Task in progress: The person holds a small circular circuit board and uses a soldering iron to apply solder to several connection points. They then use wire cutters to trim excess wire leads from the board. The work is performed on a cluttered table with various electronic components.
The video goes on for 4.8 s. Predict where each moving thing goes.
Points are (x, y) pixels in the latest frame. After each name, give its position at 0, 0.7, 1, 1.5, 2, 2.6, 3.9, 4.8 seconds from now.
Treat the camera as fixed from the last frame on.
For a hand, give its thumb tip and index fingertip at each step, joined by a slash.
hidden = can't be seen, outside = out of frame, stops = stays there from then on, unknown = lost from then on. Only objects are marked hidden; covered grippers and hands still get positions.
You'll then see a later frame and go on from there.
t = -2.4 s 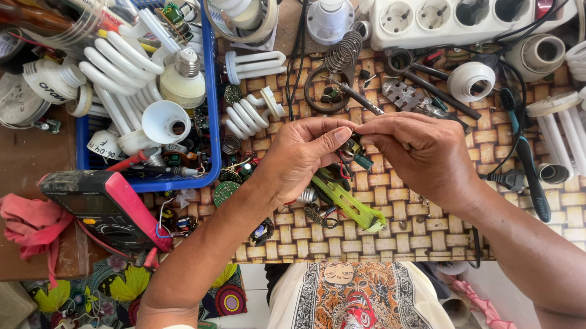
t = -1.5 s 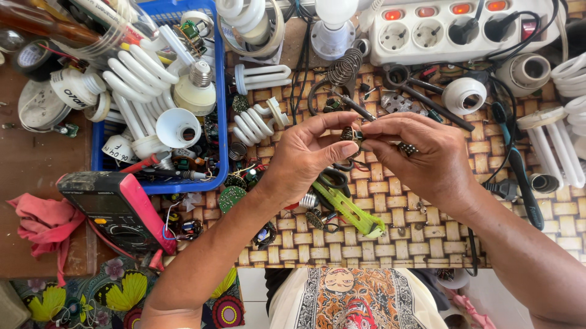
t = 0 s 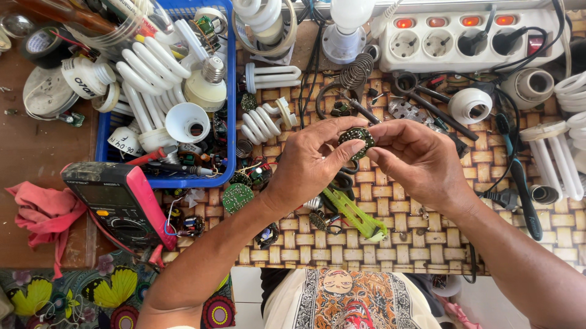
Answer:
small round green circuit board: (356, 142) (346, 137) (356, 150) (358, 155) (355, 154) (310, 124) (278, 175) (296, 131)
red solder wire spool: hidden (293, 200) (293, 200) (293, 200) (293, 200) (293, 200) (287, 204) (345, 150)
left hand: (361, 140)/(364, 118) (357, 148)/(355, 122) (366, 158)/(368, 137) (365, 162)/(372, 140) (361, 162)/(369, 140) (321, 133)/(319, 108) (285, 179)/(282, 157) (307, 136)/(299, 112)
right hand: (374, 154)/(372, 137) (380, 135)/(379, 128) (377, 145)/(373, 138) (379, 150)/(376, 143) (377, 151)/(376, 145) (369, 144)/(366, 136) (297, 217)/(286, 196) (351, 145)/(346, 121)

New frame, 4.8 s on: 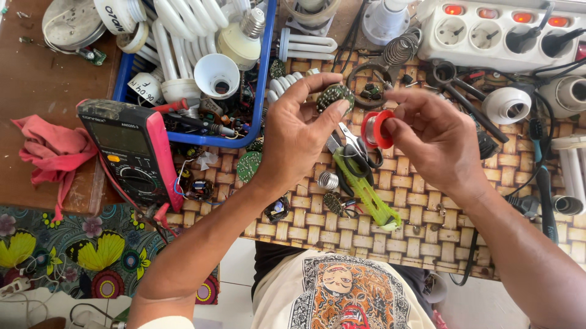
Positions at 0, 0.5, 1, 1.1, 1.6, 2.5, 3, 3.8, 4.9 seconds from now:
small round green circuit board: (335, 98) (349, 91) (348, 94) (351, 94) (350, 97) (350, 98) (355, 98) (359, 103) (363, 113)
red solder wire spool: (377, 129) (357, 145) (352, 136) (354, 132) (366, 147) (370, 137) (374, 128) stops
left hand: (347, 105)/(342, 78) (357, 94)/(349, 75) (357, 95)/(351, 78) (358, 97)/(354, 78) (360, 100)/(352, 80) (361, 102)/(353, 81) (361, 104)/(356, 80) (359, 111)/(358, 84) (372, 116)/(370, 93)
right hand: (387, 123)/(386, 98) (373, 143)/(366, 132) (343, 157)/(340, 141) (342, 153)/(340, 142) (364, 149)/(355, 146) (360, 149)/(362, 147) (374, 139)/(374, 138) (362, 144)/(365, 139) (373, 136)/(377, 131)

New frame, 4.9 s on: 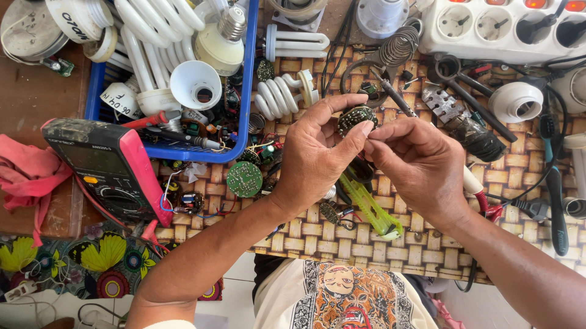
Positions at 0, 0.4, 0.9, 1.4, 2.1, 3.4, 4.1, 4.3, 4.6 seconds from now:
small round green circuit board: (357, 121) (357, 119) (358, 120) (356, 119) (353, 122) (350, 104) (338, 96) stops
soldering iron: (411, 114) (411, 114) (411, 114) (411, 114) (411, 114) (433, 131) (445, 137) stops
left hand: (367, 126)/(365, 99) (366, 125)/(364, 97) (366, 125)/(366, 98) (363, 123)/(366, 100) (361, 124)/(366, 105) (356, 102)/(361, 95) (346, 97)/(350, 88) stops
right hand: (369, 144)/(373, 139) (367, 147)/(371, 140) (368, 144)/(373, 139) (366, 142)/(371, 140) (363, 146)/(363, 139) (426, 138)/(445, 127) (431, 148)/(461, 130) stops

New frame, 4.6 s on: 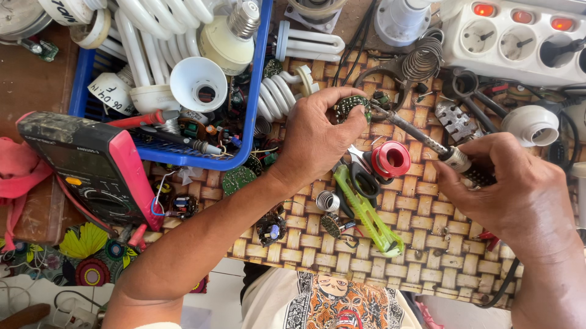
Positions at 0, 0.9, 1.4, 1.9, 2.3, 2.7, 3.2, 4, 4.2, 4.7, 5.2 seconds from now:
small round green circuit board: (353, 108) (352, 111) (352, 112) (350, 112) (350, 112) (350, 112) (350, 112) (361, 120) (370, 127) (375, 132) (374, 134)
soldering iron: (455, 159) (454, 159) (456, 154) (458, 154) (458, 154) (458, 153) (457, 153) (465, 164) (436, 158) (416, 153) (422, 154)
left hand: (362, 110)/(367, 101) (362, 112)/(367, 102) (358, 117)/(364, 102) (357, 116)/(363, 104) (356, 116)/(363, 103) (357, 115)/(362, 102) (356, 115)/(363, 102) (370, 122)/(375, 108) (375, 128)/(383, 113) (381, 134)/(388, 119) (375, 137)/(390, 120)
right hand: (440, 169)/(472, 155) (436, 167)/(468, 158) (440, 160)/(471, 151) (442, 160)/(472, 150) (443, 158)/(472, 149) (442, 158)/(472, 148) (443, 158)/(473, 147) (427, 166)/(446, 150) (386, 171)/(406, 143) (383, 155)/(392, 155) (389, 156)/(393, 155)

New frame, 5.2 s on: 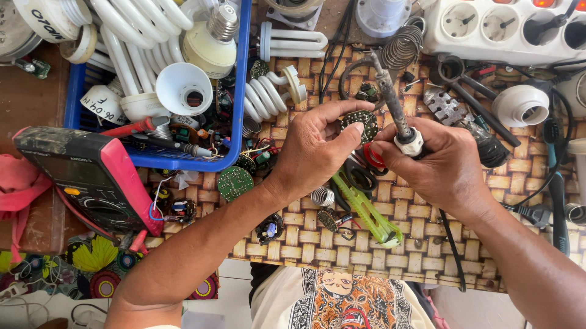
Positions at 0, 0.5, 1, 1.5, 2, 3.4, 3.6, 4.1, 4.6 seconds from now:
small round green circuit board: (359, 124) (357, 128) (356, 129) (339, 121) (332, 115) (333, 117) (333, 116) stops
soldering iron: (408, 141) (409, 142) (409, 143) (450, 132) stops
left hand: (359, 127)/(373, 109) (365, 129)/(377, 113) (364, 131)/(374, 115) (350, 121)/(361, 110) (340, 116)/(349, 101) (342, 118)/(351, 103) (341, 117)/(350, 103) (341, 117)/(349, 100) (344, 115)/(348, 99)
right hand: (376, 146)/(380, 144) (376, 148)/(382, 144) (376, 148)/(381, 144) (425, 153)/(444, 113) (439, 142)/(441, 115) (430, 141)/(437, 116) (431, 140)/(439, 112) (433, 135)/(440, 110) (435, 132)/(443, 111)

